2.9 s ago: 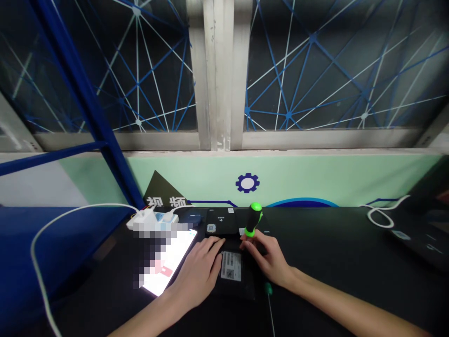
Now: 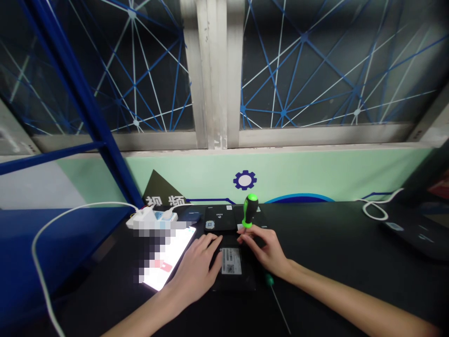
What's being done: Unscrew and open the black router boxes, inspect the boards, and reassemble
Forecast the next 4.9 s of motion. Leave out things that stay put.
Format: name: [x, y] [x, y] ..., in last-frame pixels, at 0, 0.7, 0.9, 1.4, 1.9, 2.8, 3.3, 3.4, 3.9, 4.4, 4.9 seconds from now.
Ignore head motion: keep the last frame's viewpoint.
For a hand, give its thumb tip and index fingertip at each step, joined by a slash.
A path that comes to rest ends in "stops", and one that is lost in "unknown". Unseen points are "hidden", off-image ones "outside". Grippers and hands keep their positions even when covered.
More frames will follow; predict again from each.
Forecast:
black and lime-green screwdriver: [249, 215] [258, 209] [259, 209] [255, 214] [251, 220] [251, 216] [255, 219] [253, 220] stops
left hand: [221, 252]/[227, 238] [221, 248]/[218, 242] [218, 248]/[217, 231] [223, 256]/[219, 241] [223, 254]/[221, 240] [229, 262]/[225, 231] [225, 253]/[225, 237] [222, 250]/[223, 238] [219, 250]/[217, 238] stops

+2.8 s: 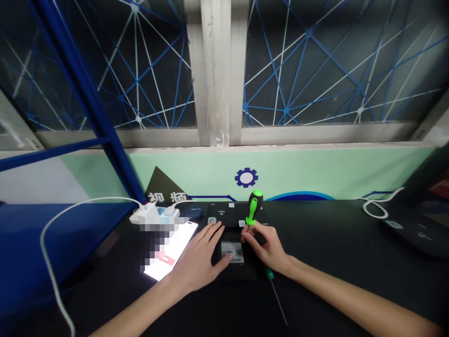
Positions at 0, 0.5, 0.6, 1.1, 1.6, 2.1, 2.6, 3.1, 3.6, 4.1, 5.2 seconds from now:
left hand: [230, 256]/[226, 227] [226, 248]/[226, 233] [223, 246]/[225, 234] [221, 245]/[219, 233] stops

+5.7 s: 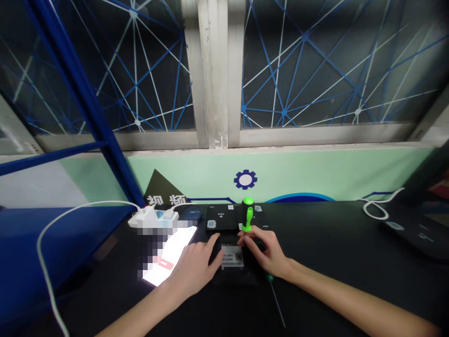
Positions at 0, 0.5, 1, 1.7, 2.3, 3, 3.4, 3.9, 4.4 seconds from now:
black and lime-green screwdriver: [247, 219] [247, 222] [267, 205] [286, 234] [280, 248] [279, 243] stops
black router box: [233, 260] [233, 261] [232, 261] [232, 260] [232, 260] [234, 262] [232, 249] [232, 245] [234, 256]
left hand: [221, 249]/[218, 234] [221, 250]/[218, 234] [221, 249]/[219, 234] [221, 249]/[219, 235] [222, 249]/[217, 234] [226, 259]/[217, 242] [225, 247]/[216, 227] [224, 249]/[223, 230] [233, 277]/[235, 260]
right hand: [246, 239]/[241, 242] [243, 240]/[245, 243] [258, 218]/[257, 232] [291, 237]/[298, 252] [281, 252]/[291, 262] [267, 271]/[259, 263] [267, 267]/[265, 264] [267, 270]/[262, 266] [268, 262]/[269, 265]

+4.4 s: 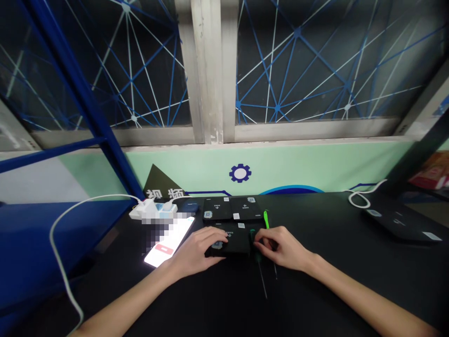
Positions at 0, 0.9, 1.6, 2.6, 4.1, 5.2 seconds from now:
black router box: [228, 240] [228, 245] [224, 252] [224, 244] [245, 205] [246, 204]
black router box: [217, 208] [217, 208] [217, 208] [217, 208] [217, 208] [218, 232]
left hand: [226, 257]/[229, 243] [226, 251]/[230, 237] [218, 235]/[214, 227] [203, 228]/[202, 237] [219, 237]/[219, 216] [219, 239]/[216, 223]
right hand: [258, 244]/[259, 247] [258, 246]/[253, 245] [257, 247]/[252, 245] [231, 274]/[223, 230] [252, 218]/[241, 199] [258, 230]/[254, 230]

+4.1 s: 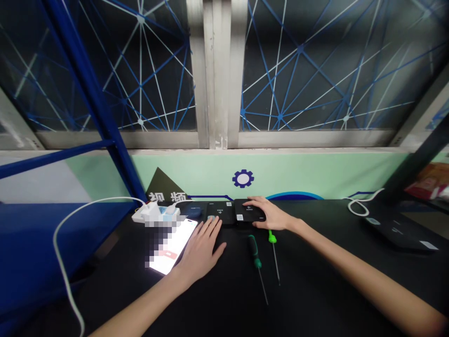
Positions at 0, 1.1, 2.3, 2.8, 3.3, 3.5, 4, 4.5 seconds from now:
black router box: [220, 213] [223, 237] [232, 249] [234, 250] [235, 247] [236, 245] [236, 250] [235, 252]
left hand: [224, 242]/[224, 221] [224, 244]/[220, 228] [228, 249]/[221, 230] [230, 251]/[222, 231] [232, 256]/[226, 226] [224, 245]/[223, 230] [231, 262]/[234, 239] [228, 282]/[232, 232]
right hand: [255, 224]/[244, 205] [263, 236]/[259, 236] [262, 249]/[257, 248] [258, 245]/[256, 247] [255, 246]/[249, 228] [256, 251]/[251, 236] [261, 260]/[253, 252] [265, 239]/[262, 242]

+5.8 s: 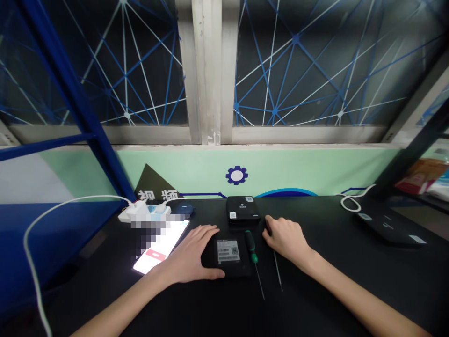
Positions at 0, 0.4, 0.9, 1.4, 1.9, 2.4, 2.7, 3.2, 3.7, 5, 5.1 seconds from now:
black and lime-green screwdriver: [272, 238] [272, 238] [273, 239] [274, 228] [274, 214] [268, 216] [261, 215] [244, 209] [249, 212] stops
left hand: [223, 276]/[220, 230] [224, 282]/[223, 230] [223, 275]/[221, 234] [224, 260]/[222, 228] [222, 255]/[222, 228] [215, 241]/[219, 228] stops
right hand: [270, 228]/[271, 228] [268, 229]/[270, 231] [268, 230]/[271, 234] [267, 220]/[270, 219] [279, 208]/[281, 192] [273, 215]/[282, 197] [266, 214]/[271, 189] [244, 222]/[238, 220] [240, 231]/[240, 235] stops

